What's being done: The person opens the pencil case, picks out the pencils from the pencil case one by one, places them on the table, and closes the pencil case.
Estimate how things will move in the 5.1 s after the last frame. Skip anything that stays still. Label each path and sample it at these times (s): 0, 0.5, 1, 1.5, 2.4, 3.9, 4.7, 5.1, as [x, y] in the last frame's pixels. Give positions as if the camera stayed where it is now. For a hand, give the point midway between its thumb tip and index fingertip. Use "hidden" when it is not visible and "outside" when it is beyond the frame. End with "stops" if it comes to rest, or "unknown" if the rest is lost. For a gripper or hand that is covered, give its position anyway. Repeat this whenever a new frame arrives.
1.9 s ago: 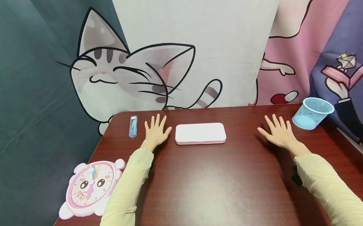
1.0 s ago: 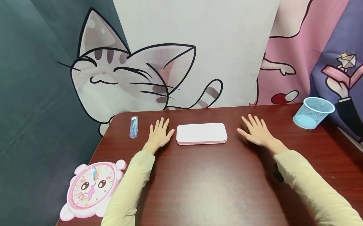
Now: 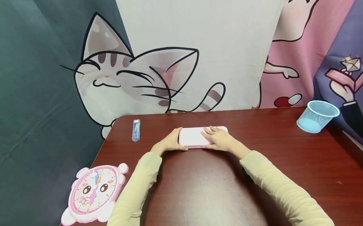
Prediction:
dark blue pencil: hidden hidden hidden hidden hidden [206, 133] [252, 127] [255, 132]
right hand: [202, 140] [202, 141] [203, 140] [223, 126] [219, 137] [220, 138] [266, 129] [270, 131]

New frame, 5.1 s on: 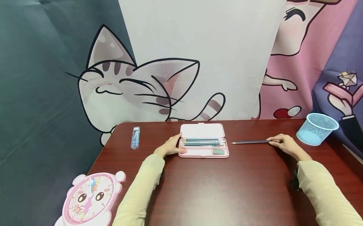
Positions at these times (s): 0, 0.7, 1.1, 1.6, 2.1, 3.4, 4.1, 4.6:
teal striped pencil: hidden hidden hidden [203, 141] [204, 141] [254, 142] stops
right hand: [270, 142] [264, 139] [228, 140] [212, 143] [212, 143] [266, 145] [234, 143] [214, 146]

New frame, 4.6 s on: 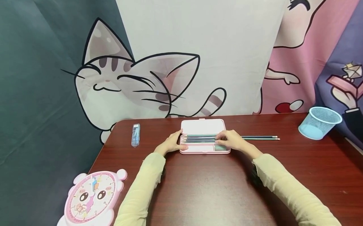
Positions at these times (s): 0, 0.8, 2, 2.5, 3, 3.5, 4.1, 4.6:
blue striped pencil: [206, 141] [232, 136] [258, 142] [262, 142] stops
dark blue pencil: hidden hidden hidden hidden [205, 138] [224, 136] [258, 138] [258, 142]
right hand: [216, 142] [243, 135] [259, 138] [222, 137] [221, 139] [239, 135] [274, 140] [276, 143]

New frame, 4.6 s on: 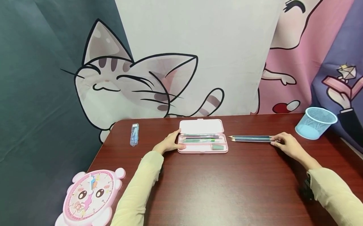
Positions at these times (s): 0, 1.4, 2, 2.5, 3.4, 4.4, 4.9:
dark blue pencil: hidden [205, 135] [237, 135] [256, 143] [252, 142] stops
teal striped pencil: hidden hidden hidden hidden [202, 136] [247, 136] [256, 144]
right hand: [272, 143] [217, 137] [251, 136] [272, 144] [220, 139] [264, 139] [273, 145]

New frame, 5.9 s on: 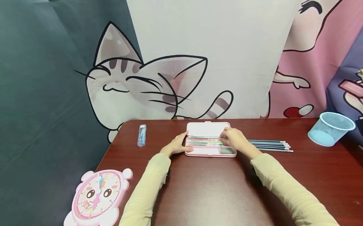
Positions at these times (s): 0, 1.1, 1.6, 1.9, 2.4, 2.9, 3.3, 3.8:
light teal pencil: [209, 138] [252, 142] [267, 153] [267, 152] [272, 151] stops
right hand: [221, 140] [264, 144] [285, 156] [285, 154] [273, 151] [230, 126] [232, 116] unknown

